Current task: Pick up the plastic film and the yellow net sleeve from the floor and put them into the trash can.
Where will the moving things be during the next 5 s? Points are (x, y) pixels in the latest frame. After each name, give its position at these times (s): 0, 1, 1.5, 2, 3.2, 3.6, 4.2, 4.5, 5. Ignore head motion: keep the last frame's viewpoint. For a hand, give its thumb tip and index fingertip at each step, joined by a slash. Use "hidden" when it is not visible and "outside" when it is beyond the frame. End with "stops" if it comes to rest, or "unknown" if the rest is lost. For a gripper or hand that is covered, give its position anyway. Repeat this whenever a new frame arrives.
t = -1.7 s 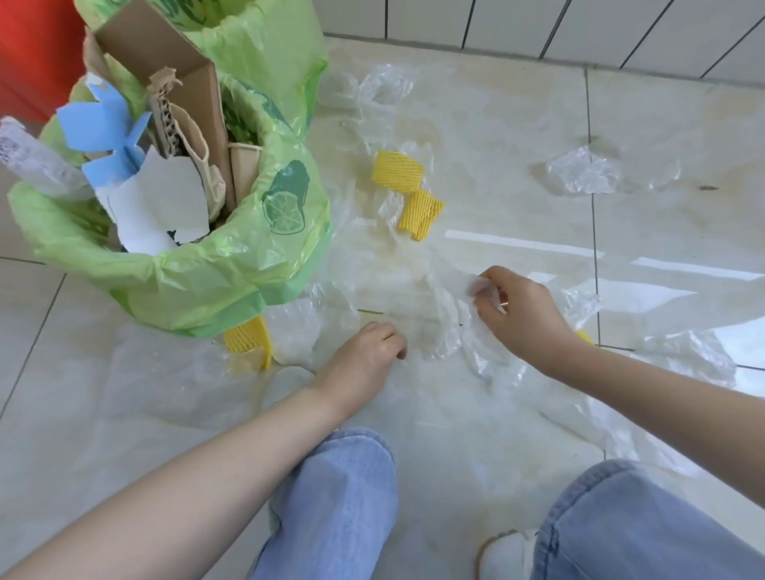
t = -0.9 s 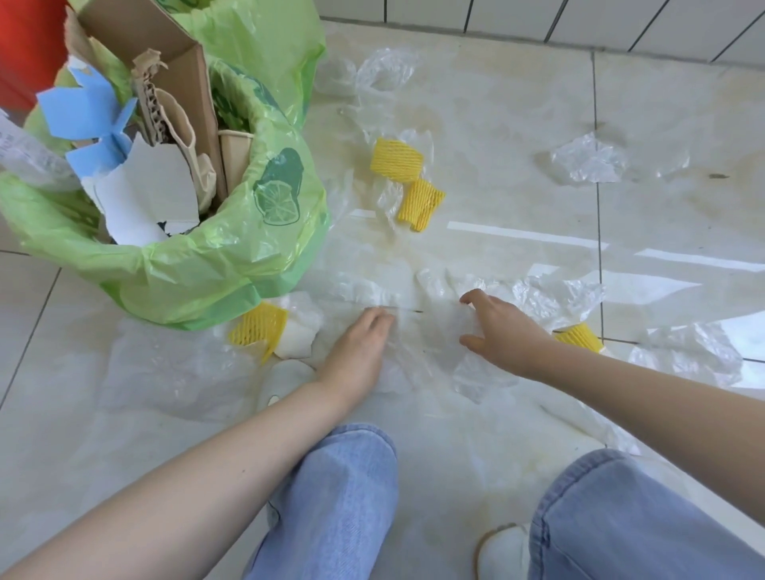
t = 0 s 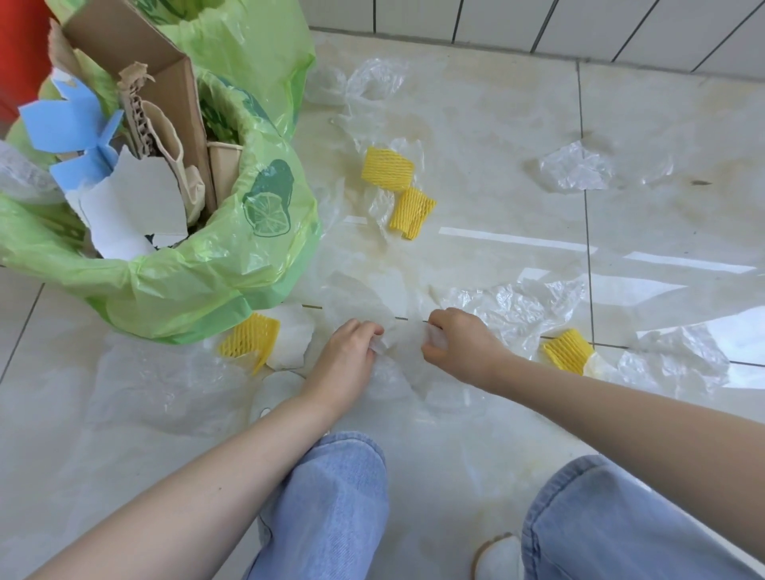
clear plastic film sheet: (377, 341) (382, 255) (370, 214) (379, 222) (387, 112) outside outside outside outside
crumpled clear plastic film: (430, 359) (439, 247) (415, 237) (402, 229) (451, 110) outside outside outside outside
yellow foam net sleeve: (387, 169) (387, 169) (387, 169) (403, 186) (439, 112) outside outside outside outside
yellow foam net sleeve: (411, 213) (411, 213) (411, 213) (406, 219) hidden outside outside outside outside
left hand: (364, 345)/(377, 328) (374, 233)/(356, 191) (333, 211)/(313, 139) (357, 213)/(363, 196) (387, 118)/(380, 137) outside outside outside outside
right hand: (426, 344)/(439, 343) (442, 237)/(450, 233) (396, 214)/(395, 187) (418, 217)/(407, 200) (436, 108)/(454, 123) outside outside outside outside

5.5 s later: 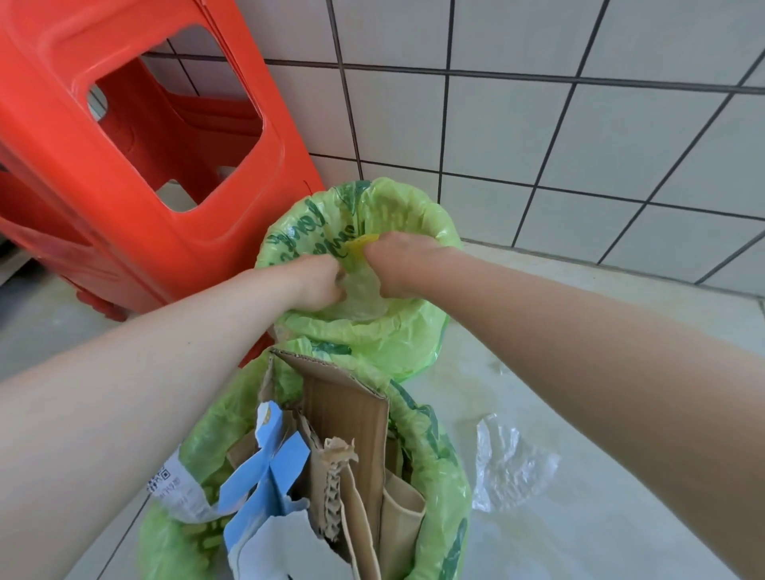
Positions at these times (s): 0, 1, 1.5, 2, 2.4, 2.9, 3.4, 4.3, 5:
clear plastic film sheet: (356, 291) (372, 357) (392, 443) hidden hidden hidden hidden hidden hidden
yellow foam net sleeve: (361, 244) (377, 326) (396, 423) hidden hidden hidden hidden hidden hidden
small clear plastic wrapper: (512, 464) (512, 464) (512, 464) (512, 464) (512, 464) (499, 466) (518, 529) hidden hidden
left hand: (343, 292)/(337, 283) (383, 377)/(405, 351) outside outside outside outside outside outside outside
right hand: (389, 277)/(377, 261) (491, 410)/(473, 362) outside outside outside/(528, 520) (544, 569)/(482, 499) outside/(518, 561) outside outside

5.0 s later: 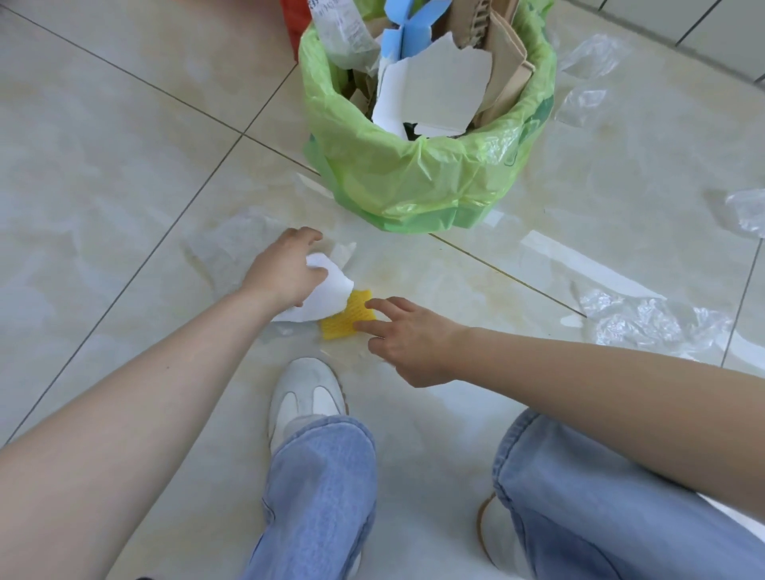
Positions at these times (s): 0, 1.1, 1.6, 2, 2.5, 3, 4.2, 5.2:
yellow foam net sleeve: (348, 316) (348, 323) (322, 301) (251, 329) (305, 319) (395, 297) outside outside
torn white paper piece: (320, 291) (291, 293) (252, 282) (161, 269) (200, 265) (263, 204) (442, 26) (426, 141)
flat translucent plastic film: (237, 251) (237, 251) (237, 251) (237, 251) (217, 308) (344, 302) outside outside
left hand: (318, 266)/(317, 235) (273, 263)/(275, 268) (234, 257)/(238, 263) (127, 259)/(120, 261) (170, 259)/(166, 259) (228, 206)/(227, 201) outside (388, 91)/(406, 100)
right hand: (395, 347)/(377, 337) (396, 329)/(382, 319) (336, 310)/(334, 295) (269, 325)/(253, 319) (341, 318)/(327, 309) (398, 306)/(395, 296) outside outside

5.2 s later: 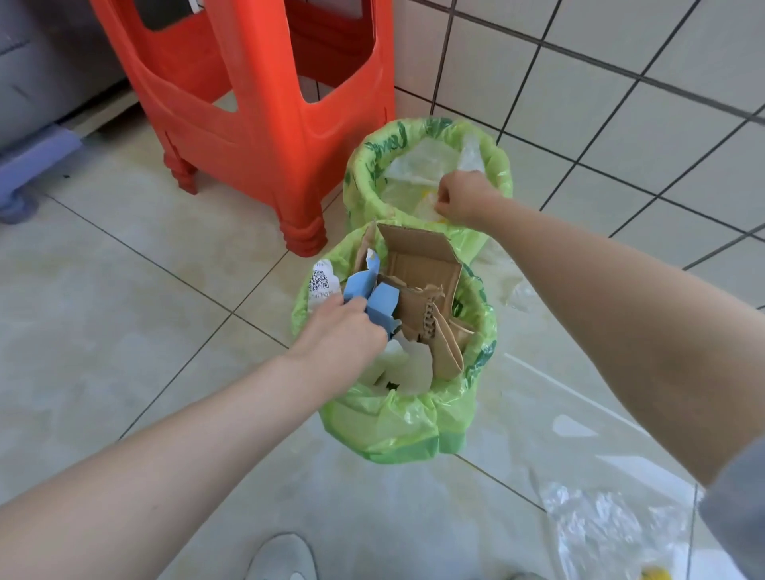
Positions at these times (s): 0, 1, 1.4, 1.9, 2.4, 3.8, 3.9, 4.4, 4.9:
torn white paper piece: (385, 359) (353, 351) stops
crinkled clear plastic bag: (610, 529) (610, 529) (610, 529) (643, 543) (583, 514) (681, 437) (676, 434) (682, 426) (683, 429)
yellow foam net sleeve: (655, 574) (655, 574) (655, 574) (655, 574) outside outside outside outside (760, 556)
small crumpled plastic film: (698, 403) (698, 403) (698, 403) (698, 403) (698, 403) (708, 405) (703, 402) (689, 381) (659, 382)
left hand: (349, 337)/(365, 339) (540, 363)/(537, 367) (618, 495)/(615, 481) (621, 551)/(651, 546) (578, 530)/(605, 538) (692, 450)/(682, 442) (686, 448)/(676, 436) (687, 427)/(691, 419) (683, 424)/(705, 407)
right hand: (441, 199)/(445, 202) (560, 294)/(545, 283) (681, 476)/(659, 460) outside/(687, 577) outside outside outside outside outside

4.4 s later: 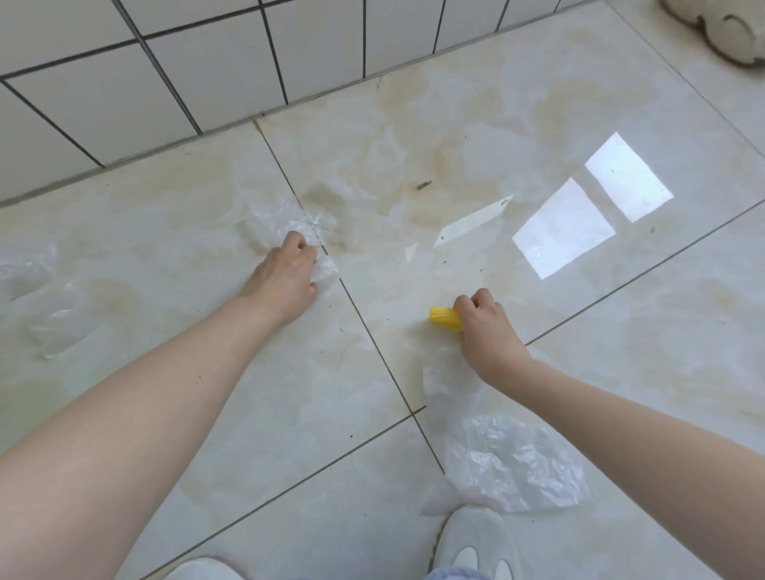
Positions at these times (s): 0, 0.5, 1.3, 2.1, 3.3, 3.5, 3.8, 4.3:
crinkled clear plastic bag: (320, 268) (328, 266) (314, 382) (226, 417) (106, 345) (104, 347) (88, 340) (52, 366)
yellow foam net sleeve: (445, 317) (423, 317) (457, 435) (306, 344) (15, 285) (41, 294) (86, 278) (42, 288)
large clear plastic film: (508, 448) (502, 448) (515, 515) (356, 424) hidden hidden (125, 300) (75, 307)
small crumpled plastic film: (285, 227) (276, 250) (302, 385) (215, 421) (92, 339) (91, 345) (74, 336) (19, 365)
twisted clear plastic scrap: (24, 270) (24, 270) (24, 270) (24, 270) (24, 270) outside (42, 274) hidden
left hand: (304, 279)/(306, 264) (306, 275)/(309, 240) (290, 387)/(290, 377) (197, 435)/(201, 412) (94, 368)/(63, 348) (83, 369)/(62, 350) (83, 358)/(61, 348) (34, 389)/(30, 375)
right hand: (485, 332)/(464, 315) (442, 322)/(442, 328) (464, 445)/(468, 424) (326, 351)/(324, 343) (9, 289)/outside (41, 294)/(55, 279) (86, 275)/(103, 266) (6, 274)/(76, 277)

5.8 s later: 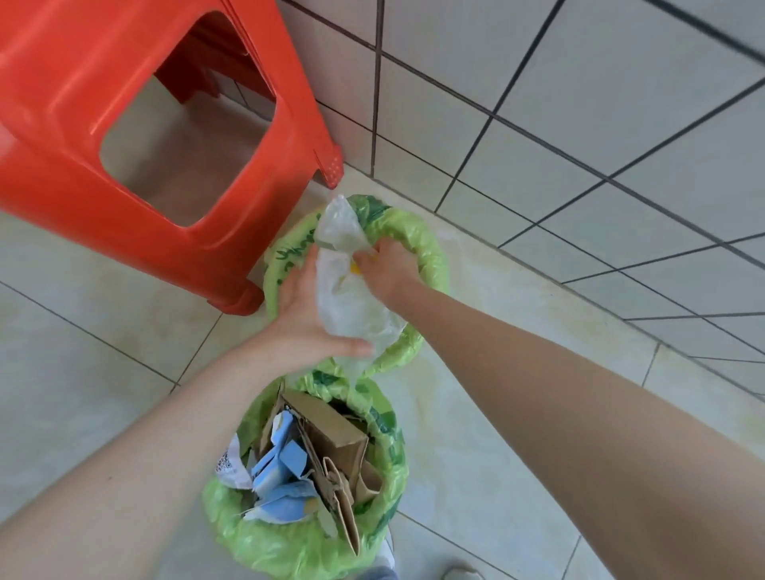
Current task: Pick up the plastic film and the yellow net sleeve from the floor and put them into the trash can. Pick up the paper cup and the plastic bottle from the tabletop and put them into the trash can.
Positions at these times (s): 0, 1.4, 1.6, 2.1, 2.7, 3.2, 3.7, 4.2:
yellow foam net sleeve: (356, 265) (362, 311) (362, 311) hidden hidden hidden hidden hidden
large clear plastic film: (347, 257) (344, 298) (344, 298) (344, 298) hidden hidden hidden hidden
left hand: (374, 349)/(320, 245) (330, 400)/(320, 363) outside unknown
right hand: (359, 251)/(371, 259) (390, 405)/(378, 332) outside unknown

